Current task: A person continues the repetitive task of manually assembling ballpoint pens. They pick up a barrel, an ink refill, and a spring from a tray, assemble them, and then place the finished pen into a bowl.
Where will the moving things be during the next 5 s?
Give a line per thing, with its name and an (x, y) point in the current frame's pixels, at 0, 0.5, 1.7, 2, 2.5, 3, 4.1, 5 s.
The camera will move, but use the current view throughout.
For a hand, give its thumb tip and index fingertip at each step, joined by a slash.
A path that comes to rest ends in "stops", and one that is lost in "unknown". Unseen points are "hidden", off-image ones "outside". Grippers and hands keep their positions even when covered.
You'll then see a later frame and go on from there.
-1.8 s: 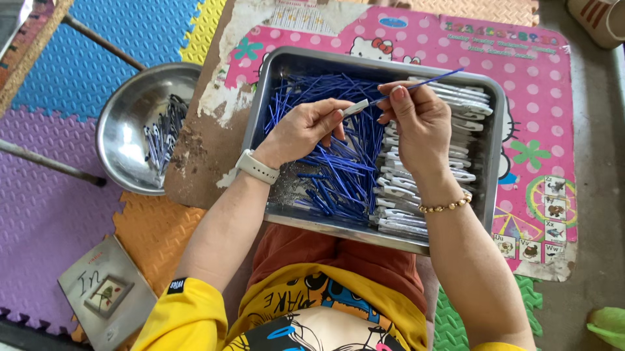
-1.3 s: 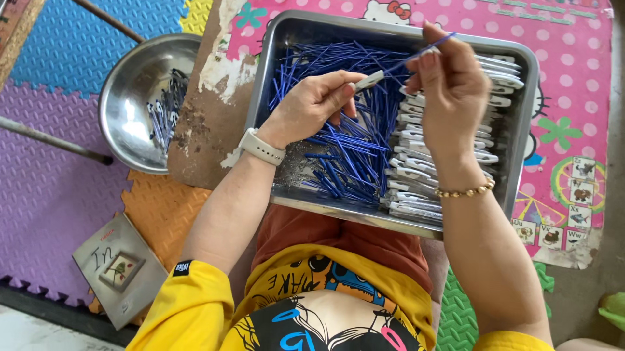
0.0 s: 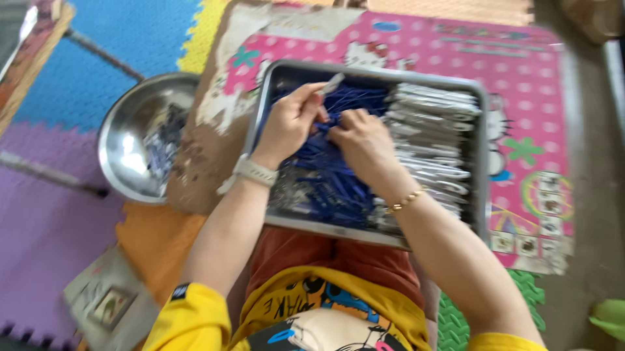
white pen barrel: (330, 85) (328, 89) (332, 97) (341, 102) (342, 105) (344, 111) (322, 81) (345, 104)
blue pen plunger: hidden hidden (354, 91) (362, 96) (374, 100) hidden hidden hidden
left hand: (320, 94)/(333, 89) (320, 98)/(332, 94) (320, 105)/(332, 99) (330, 108)/(342, 101) (332, 111)/(344, 104) (334, 114)/(347, 109) (312, 88)/(323, 83) (333, 109)/(345, 103)
right hand: (336, 135)/(333, 138) (329, 135)/(332, 136) (365, 97)/(360, 90) (368, 97)/(371, 84) (369, 105)/(382, 69) (356, 113)/(357, 100) (327, 150)/(320, 135) (374, 92)/(388, 79)

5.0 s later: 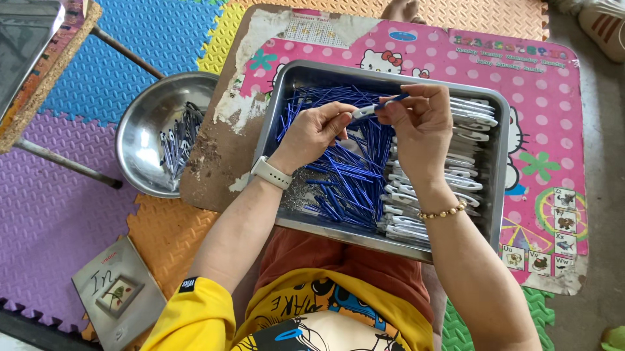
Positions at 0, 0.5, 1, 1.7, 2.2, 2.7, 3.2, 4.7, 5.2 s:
white pen barrel: (362, 112) (361, 111) (360, 112) (367, 109) (371, 111) (373, 110) (205, 94) hidden hidden
blue pen plunger: (393, 100) (383, 103) (379, 106) hidden hidden hidden hidden hidden hidden
left hand: (350, 116)/(362, 111) (351, 122)/(363, 110) (352, 122)/(362, 111) (354, 126)/(366, 105) (355, 130)/(370, 112) (357, 126)/(370, 115) (192, 102)/(196, 93) (319, 98)/(325, 92) (316, 94)/(324, 88)
right hand: (392, 101)/(406, 90) (394, 100)/(392, 96) (388, 100)/(388, 98) (390, 95)/(386, 94) (389, 101)/(385, 96) (390, 99)/(387, 96) (414, 95)/(409, 89) (354, 140)/(361, 141) (315, 165)/(328, 151)

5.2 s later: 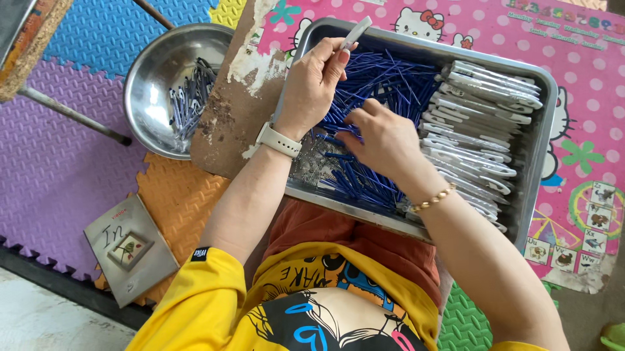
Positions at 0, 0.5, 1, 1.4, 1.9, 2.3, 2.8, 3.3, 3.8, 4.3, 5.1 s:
white pen barrel: (353, 35) (361, 41) (387, 82) (389, 83) (390, 84) (393, 81) (391, 77) (386, 60) (391, 70) (396, 79) (387, 54)
blue ink refill: hidden (395, 100) (465, 71) (450, 82) (447, 84) (445, 82) (440, 78) (392, 90) hidden hidden hidden
blue pen plunger: hidden (373, 93) (440, 66) (428, 70) (411, 78) hidden hidden hidden hidden hidden hidden
left hand: (347, 54)/(356, 48) (354, 59)/(361, 54) (373, 89)/(382, 88) (375, 93)/(384, 90) (375, 92)/(386, 89) (378, 94)/(391, 89) (372, 86)/(389, 84) (365, 78)/(383, 72) (373, 88)/(389, 76) (378, 95)/(393, 78) (370, 77)/(386, 67)
right hand: (336, 136)/(350, 122) (371, 107)/(367, 93) (431, 70)/(431, 65) (415, 74)/(434, 54) (419, 72)/(416, 66) (419, 71)/(413, 68) (415, 70)/(428, 52) (392, 87)/(379, 82) (388, 88)/(384, 84) (388, 85)/(382, 84) (423, 93)/(400, 78)

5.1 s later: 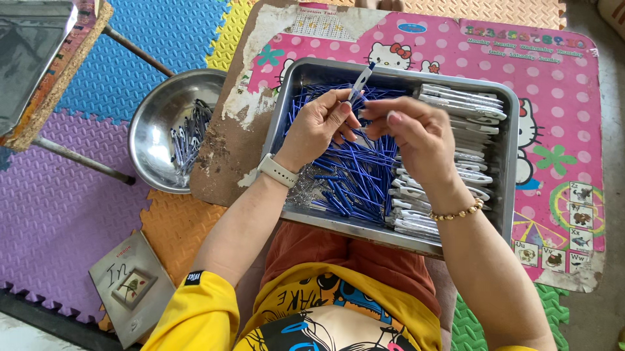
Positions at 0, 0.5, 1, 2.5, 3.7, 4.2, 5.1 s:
white pen barrel: (359, 84) (361, 89) (368, 96) (373, 108) (366, 98) stops
left hand: (346, 105)/(360, 95) (350, 107)/(362, 98) (357, 115)/(367, 104) (356, 118)/(370, 116) (357, 115)/(365, 99) stops
right hand: (391, 115)/(372, 104) (380, 116)/(370, 99) (369, 114)/(364, 109) (393, 90)/(390, 92) (369, 117)/(363, 106) (371, 118)/(363, 108) (370, 112)/(365, 108)

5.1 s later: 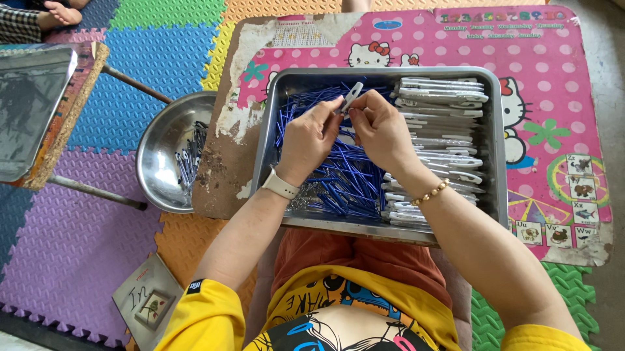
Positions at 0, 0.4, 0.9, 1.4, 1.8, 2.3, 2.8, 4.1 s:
white pen barrel: (350, 98) (349, 99) (359, 107) (344, 100) (347, 111) hidden hidden (355, 106)
blue ink refill: hidden hidden (398, 85) (444, 66) (385, 100) (382, 104) hidden (413, 92)
left hand: (341, 114)/(346, 97) (339, 115)/(344, 101) (345, 118)/(353, 110) (330, 112)/(339, 105) (332, 111)/(341, 103) (304, 96)/(312, 95) (309, 97)/(313, 91) (341, 117)/(350, 108)
right hand: (353, 111)/(347, 109) (349, 111)/(343, 113) (375, 85)/(376, 94) (415, 63)/(420, 70) (371, 116)/(365, 113) (363, 116)/(363, 117) (322, 189)/(328, 181) (372, 91)/(386, 91)

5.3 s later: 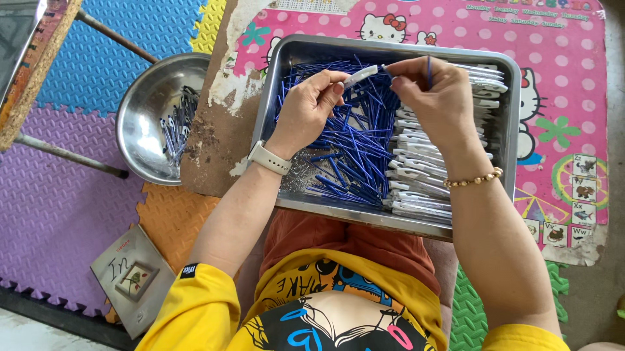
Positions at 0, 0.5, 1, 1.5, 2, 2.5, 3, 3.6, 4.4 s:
white pen barrel: (359, 76) (365, 97) (370, 113) (366, 93) (347, 61) (325, 53) (337, 56) (342, 60) (353, 77)
blue ink refill: (430, 72) (416, 91) (406, 85) (457, 65) (399, 88) (358, 112) hidden hidden hidden
left hand: (342, 87)/(352, 80) (348, 98)/(357, 96) (356, 114)/(365, 110) (348, 100)/(359, 94) (332, 78)/(342, 67) (318, 69)/(326, 56) (326, 73)/(334, 65) (327, 77)/(339, 69) (338, 88)/(349, 77)
right hand: (393, 80)/(388, 72) (398, 106)/(394, 99) (374, 78)/(388, 82) (422, 50)/(426, 62) (378, 90)/(377, 80) (358, 117)/(352, 99) (343, 123)/(344, 124) (348, 130)/(347, 119) (395, 68)/(387, 63)

